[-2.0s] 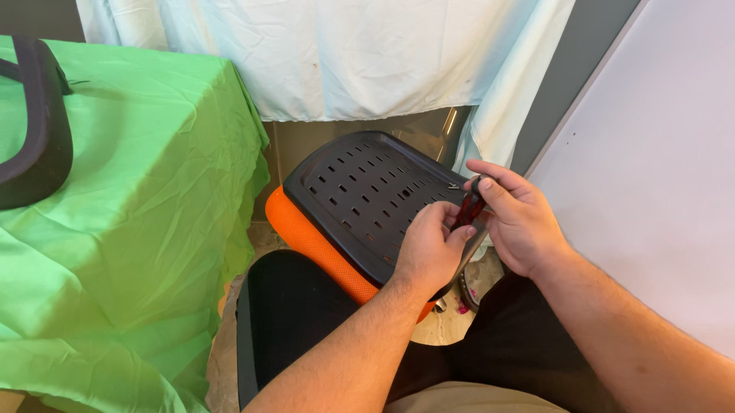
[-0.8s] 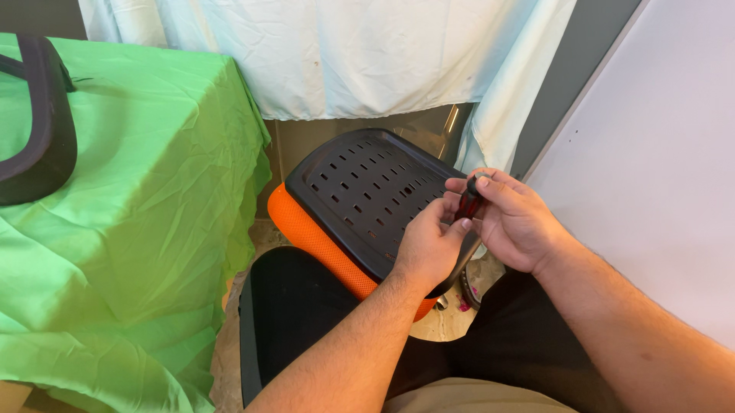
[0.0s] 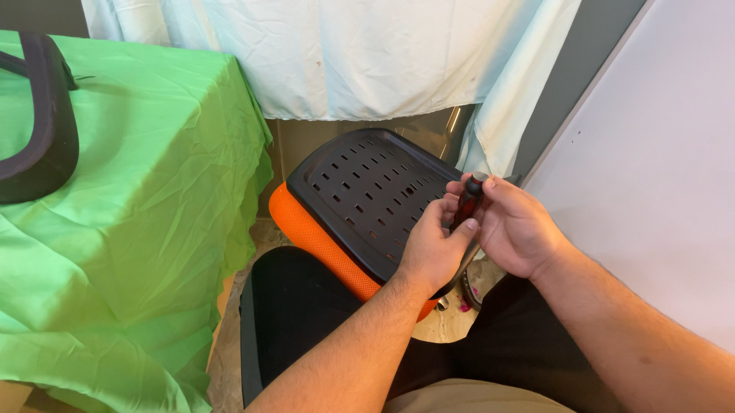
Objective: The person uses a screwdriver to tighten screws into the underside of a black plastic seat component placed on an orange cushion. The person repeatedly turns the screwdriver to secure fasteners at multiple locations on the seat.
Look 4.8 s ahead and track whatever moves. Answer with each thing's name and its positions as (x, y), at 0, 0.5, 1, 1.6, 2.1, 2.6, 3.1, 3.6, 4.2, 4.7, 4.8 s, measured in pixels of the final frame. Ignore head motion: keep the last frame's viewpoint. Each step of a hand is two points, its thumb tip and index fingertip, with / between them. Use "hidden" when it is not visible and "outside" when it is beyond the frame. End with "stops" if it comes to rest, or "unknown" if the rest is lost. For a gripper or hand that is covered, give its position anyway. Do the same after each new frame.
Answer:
red and black screwdriver: (466, 206) (471, 209) (469, 208) (467, 206) (462, 211) (462, 218) (457, 221) (458, 215) stops
left hand: (471, 223)/(462, 212) (466, 221)/(470, 213) (468, 221)/(469, 215) (465, 220)/(465, 211) (468, 239)/(457, 234) (459, 293)/(436, 262) (457, 292)/(436, 266) (471, 233)/(454, 218) (466, 226)/(460, 213) (475, 225)/(459, 208) (469, 226)/(464, 210)
right hand: (489, 179)/(469, 180) (494, 180)/(465, 180) (485, 181)/(476, 179) (491, 179)/(470, 176) (476, 192)/(465, 173) (472, 204)/(465, 165) (467, 201)/(458, 170) (477, 187)/(466, 168) (474, 189)/(469, 184) stops

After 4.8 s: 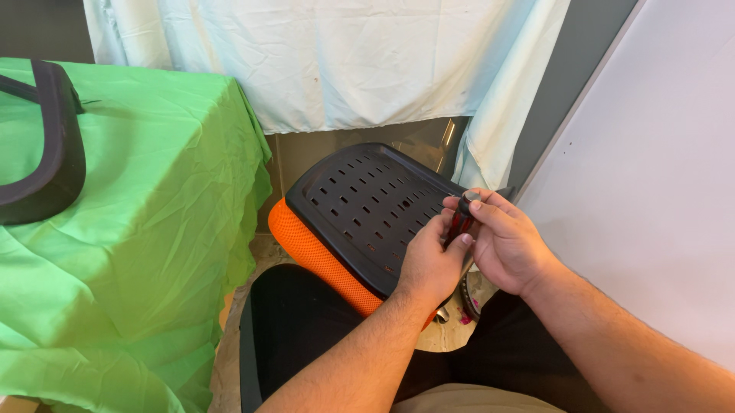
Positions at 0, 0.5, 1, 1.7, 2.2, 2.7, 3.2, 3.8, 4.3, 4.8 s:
left hand: (467, 236)/(463, 221) (471, 235)/(461, 222) (463, 239)/(459, 229) (461, 231)/(465, 227) (466, 235)/(457, 228) (460, 236)/(462, 234) (467, 235)/(461, 230) (461, 238)/(464, 231) (471, 243)/(455, 234) (469, 244)/(460, 238)

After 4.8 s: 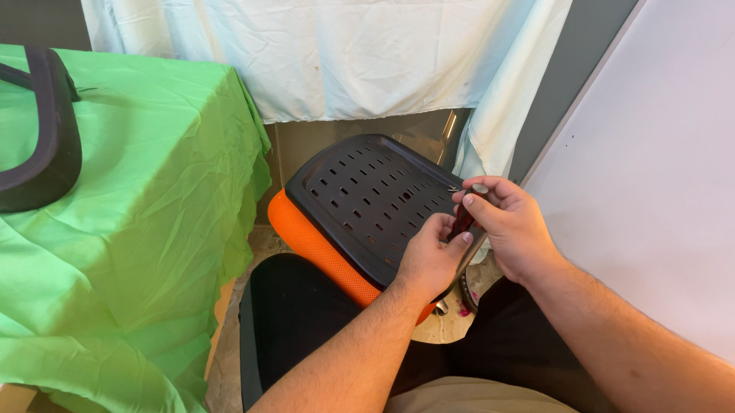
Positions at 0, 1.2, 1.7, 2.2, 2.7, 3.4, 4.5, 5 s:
red and black screwdriver: (463, 218) (456, 224) (457, 226) (468, 221) (457, 236) (462, 232) (448, 231) (447, 231)
left hand: (469, 236)/(460, 230) (455, 295)/(435, 268) (456, 296)/(436, 270) (444, 285)/(444, 268) (413, 297)/(423, 283) (411, 311)/(428, 280) (419, 265)/(416, 271) (422, 266)/(416, 271)
right hand: (470, 197)/(465, 184) (462, 213)/(460, 184) (459, 213)/(463, 187) (471, 201)/(477, 173) (466, 225)/(469, 207) (470, 216)/(471, 198) (457, 219)/(456, 201) (456, 217)/(454, 199)

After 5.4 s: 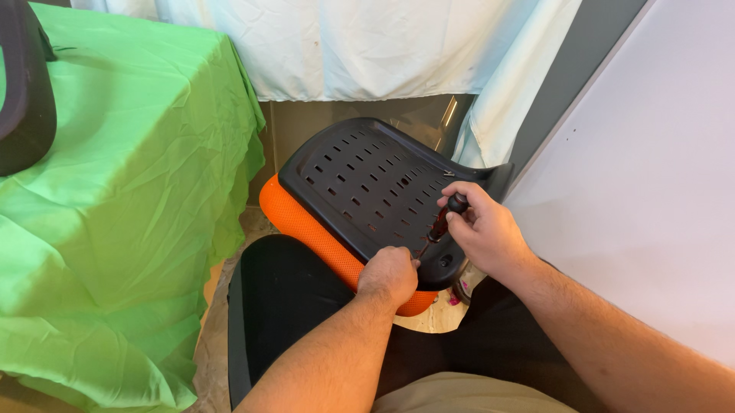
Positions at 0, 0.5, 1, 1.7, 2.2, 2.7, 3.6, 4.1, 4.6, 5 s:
right hand: (451, 216)/(446, 196) (450, 214)/(451, 189) (450, 212)/(451, 196) (450, 210)/(454, 191) (446, 215)/(448, 191) (432, 208)/(428, 180) (435, 210)/(438, 179) (435, 213)/(442, 178) (440, 211)/(428, 183) (443, 203)/(437, 177)

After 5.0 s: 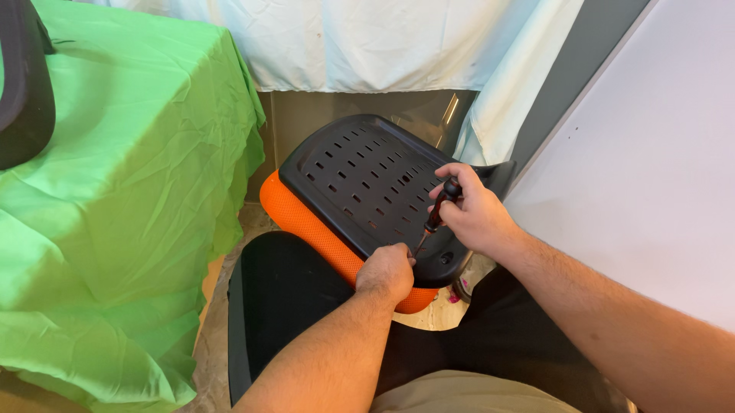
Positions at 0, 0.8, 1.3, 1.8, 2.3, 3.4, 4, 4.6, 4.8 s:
red and black screwdriver: (435, 216) (437, 220) (437, 222) (434, 221) (440, 219) (440, 218) (459, 223) (403, 216) (417, 210)
swivel chair with orange cushion: (315, 235) (315, 235) (315, 235) (315, 235) (315, 235) (315, 235) (319, 240) (369, 266) (366, 268)
left hand: (411, 260)/(406, 266) (416, 259)/(406, 266) (416, 260)/(406, 266) (417, 260)/(407, 267) (415, 260)/(407, 266) (418, 261)/(407, 268) (456, 263)/(423, 261) (395, 231)/(361, 216) (403, 248)/(395, 221)
right hand: (443, 201)/(438, 174) (444, 207)/(443, 187) (444, 213)/(440, 193) (439, 207)/(432, 178) (443, 202)/(436, 173) (449, 203)/(443, 174) (467, 214)/(474, 188) (408, 224)/(404, 204) (423, 220)/(421, 195)

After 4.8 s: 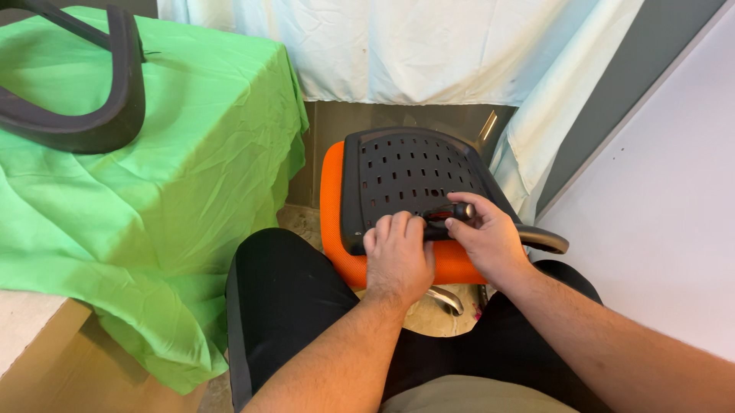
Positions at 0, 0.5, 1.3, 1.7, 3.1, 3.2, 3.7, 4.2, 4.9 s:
red and black screwdriver: (442, 213) (493, 220) (467, 219) (462, 228) (463, 236) (463, 235) (463, 236) (465, 239) (456, 229)
black perforated plastic seat panel: (418, 185) (417, 186) (423, 183) (429, 189) (435, 191) stops
swivel chair with orange cushion: (390, 264) (398, 260) (381, 249) (373, 237) (360, 223) stops
left hand: (427, 248)/(420, 223) (470, 279)/(489, 241) (456, 250)/(440, 218) (450, 248)/(447, 209) (465, 249)/(454, 232) (465, 248)/(454, 232) (465, 250)/(453, 231) (461, 249)/(453, 232) (462, 241)/(450, 228)
right hand: (448, 223)/(447, 200) (501, 229)/(506, 211) (470, 225)/(472, 211) (455, 238)/(456, 218) (460, 269)/(458, 268) (459, 272)/(463, 270) (455, 272)/(461, 266) (458, 263)/(462, 259) (467, 295)/(461, 291)

